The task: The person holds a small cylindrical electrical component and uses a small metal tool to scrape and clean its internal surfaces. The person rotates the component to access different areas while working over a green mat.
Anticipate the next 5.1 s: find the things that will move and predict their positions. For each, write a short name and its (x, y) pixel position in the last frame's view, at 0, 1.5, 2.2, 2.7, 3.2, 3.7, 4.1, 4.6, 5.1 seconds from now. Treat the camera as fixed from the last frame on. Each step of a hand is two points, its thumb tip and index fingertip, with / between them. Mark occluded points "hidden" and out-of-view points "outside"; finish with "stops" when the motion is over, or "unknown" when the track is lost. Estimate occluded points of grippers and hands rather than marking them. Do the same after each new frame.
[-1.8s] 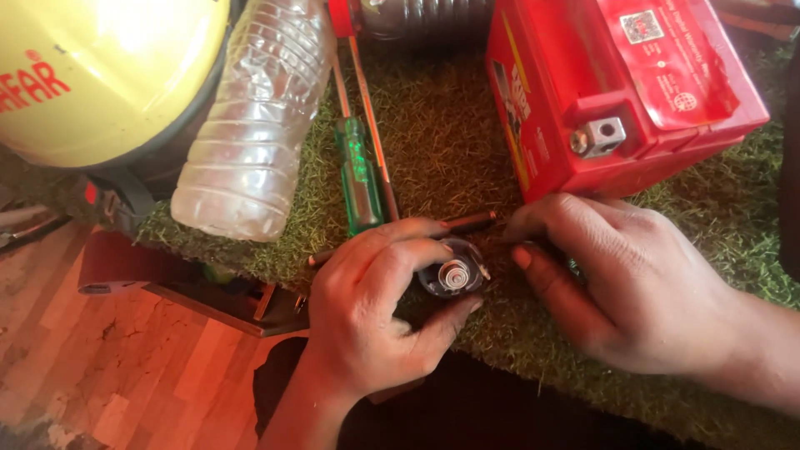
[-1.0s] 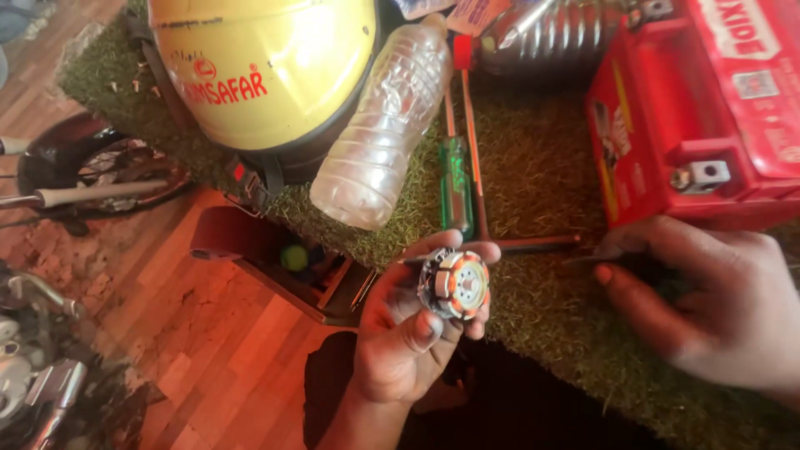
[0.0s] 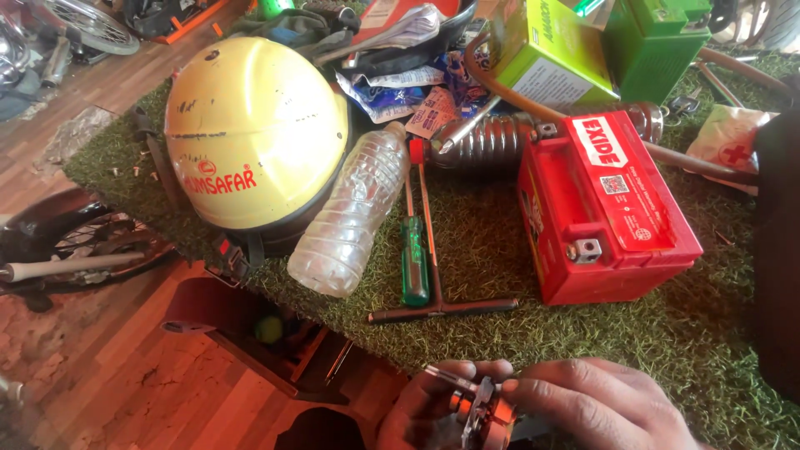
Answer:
small black cylindrical electrical component with spring: (482, 413) (489, 369) (484, 361) stops
left hand: (446, 406)/(464, 372) (539, 404)/(474, 331) (501, 386)/(476, 322) (504, 376)/(480, 322) stops
right hand: (528, 432)/(520, 384) (521, 363)/(504, 339) (570, 386)/(523, 334) (549, 372)/(522, 332) (563, 379)/(526, 340) (563, 385)/(524, 341) (560, 381)/(526, 341) (552, 376)/(528, 342) (557, 370)/(528, 335)

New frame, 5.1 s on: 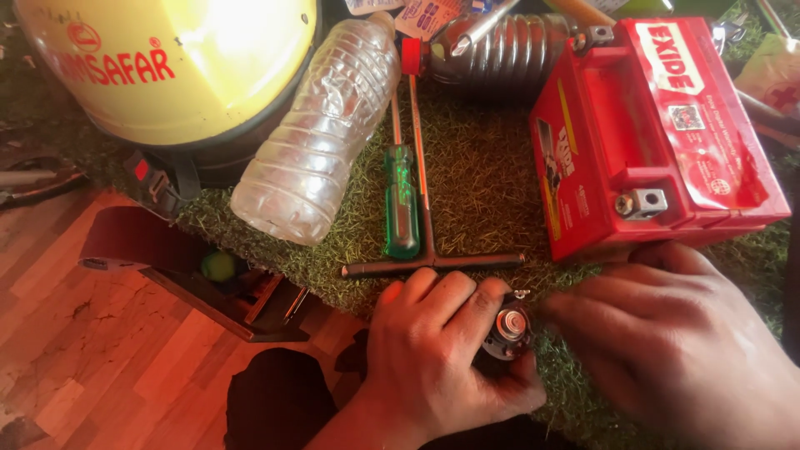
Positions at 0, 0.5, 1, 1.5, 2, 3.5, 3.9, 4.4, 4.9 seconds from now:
small black cylindrical electrical component with spring: (508, 329) (476, 281) (519, 326) (512, 342) (516, 332) (514, 327) (514, 332) (515, 342) (515, 344)
small thin metal scraping tool: hidden hidden (607, 286) (553, 349) (555, 331) (550, 321) (546, 323) (551, 325) (550, 332)
left hand: (526, 355)/(500, 286) (498, 315)/(461, 254) (525, 370)/(531, 287) (513, 386)/(528, 307) (516, 379)/(522, 295) (515, 375)/(518, 293) (511, 380)/(524, 299) (506, 382)/(530, 305) (505, 378)/(521, 310)
right hand: (584, 345)/(556, 304) (611, 294)/(584, 260) (612, 304)/(608, 276) (570, 368)/(565, 339) (573, 361)/(560, 328) (568, 352)/(563, 316) (568, 347)/(561, 314) (571, 352)/(570, 316) (565, 366)/(563, 323)

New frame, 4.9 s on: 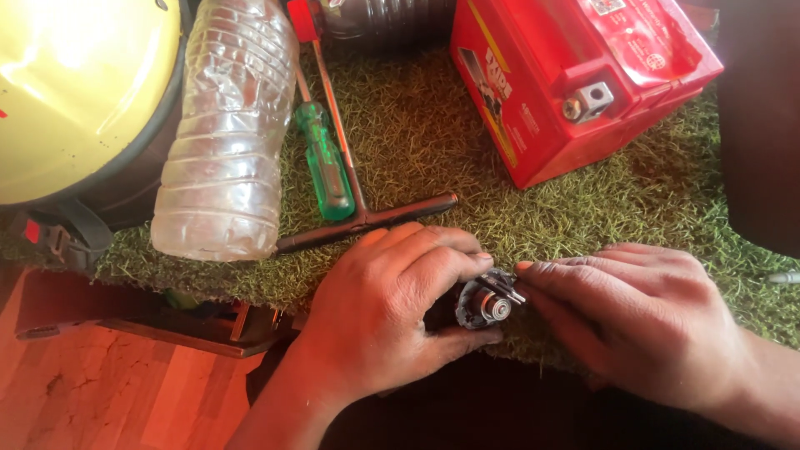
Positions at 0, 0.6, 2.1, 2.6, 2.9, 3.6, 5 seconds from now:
left hand: (484, 339)/(481, 265) (483, 337)/(479, 266) (493, 336)/(481, 268) (492, 334)/(485, 268) (490, 337)/(485, 269) (489, 337)/(485, 271) (480, 337)/(496, 258)
right hand: (541, 310)/(528, 267) (533, 310)/(523, 274) (532, 313)/(531, 297) (528, 304)/(524, 281) (529, 306)/(524, 284) (531, 317)/(527, 303) (535, 320)/(531, 296)

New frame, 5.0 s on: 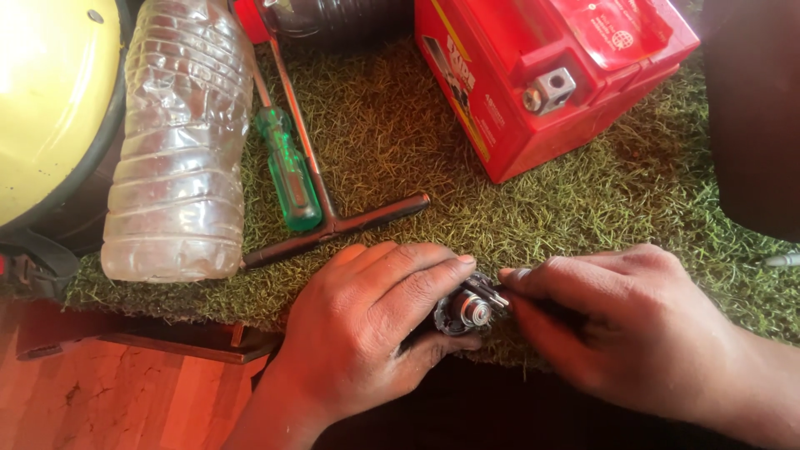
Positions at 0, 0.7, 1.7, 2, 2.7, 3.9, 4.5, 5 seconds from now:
left hand: (460, 346)/(468, 264) (466, 346)/(470, 264) (465, 344)/(476, 259) (465, 342)/(470, 254) (470, 342)/(463, 254) (477, 344)/(468, 258) (480, 352)/(463, 265) (473, 354)/(466, 265)
right hand: (520, 322)/(514, 297) (513, 306)/(509, 283) (513, 313)/(513, 289) (515, 316)/(516, 295) (515, 315)/(519, 301) (518, 308)/(510, 291) (510, 303)/(509, 297) (506, 299)/(506, 293)

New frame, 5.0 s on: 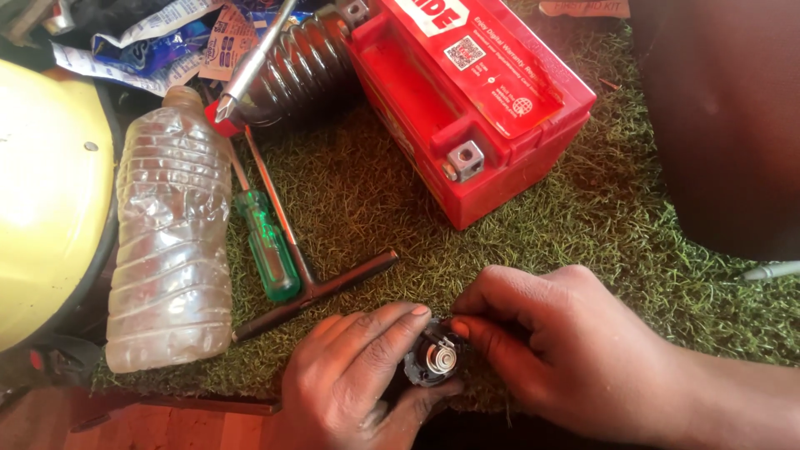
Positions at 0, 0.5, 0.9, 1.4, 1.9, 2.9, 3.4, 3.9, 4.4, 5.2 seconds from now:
small thin metal scraping tool: (450, 319) (457, 321) (452, 320) (458, 329) (450, 319) (456, 323) (455, 318) (459, 329) (459, 332) (465, 334)
right hand: (464, 339)/(466, 331) (472, 344)/(475, 336) (474, 343)/(469, 330) (487, 365)/(478, 346) (475, 350)/(471, 333) (484, 353)/(475, 337) (482, 344)/(480, 331) (491, 363)/(474, 343) (477, 357)/(478, 345) (504, 362)/(481, 345)

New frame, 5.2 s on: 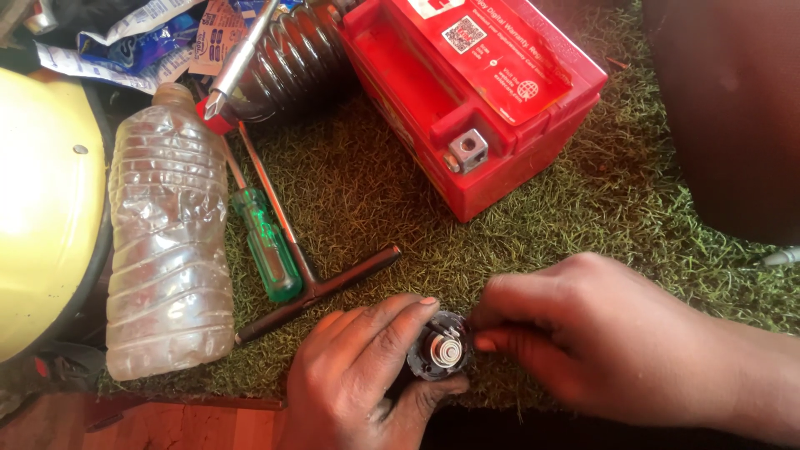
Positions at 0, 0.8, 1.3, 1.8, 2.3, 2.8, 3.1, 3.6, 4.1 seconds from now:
left hand: (465, 391)/(425, 301) (461, 384)/(427, 304) (467, 377)/(425, 301) (479, 366)/(412, 311) (478, 365)/(414, 317) (477, 365)/(414, 315) (478, 369)/(415, 316) (476, 363)/(414, 315) (468, 391)/(424, 306)
right hand: (513, 357)/(489, 340) (510, 362)/(462, 309) (513, 352)/(467, 308) (512, 353)/(473, 316) (509, 352)/(458, 306) (501, 347)/(453, 314) (500, 339)/(452, 312) (510, 346)/(460, 324) (512, 357)/(453, 337)

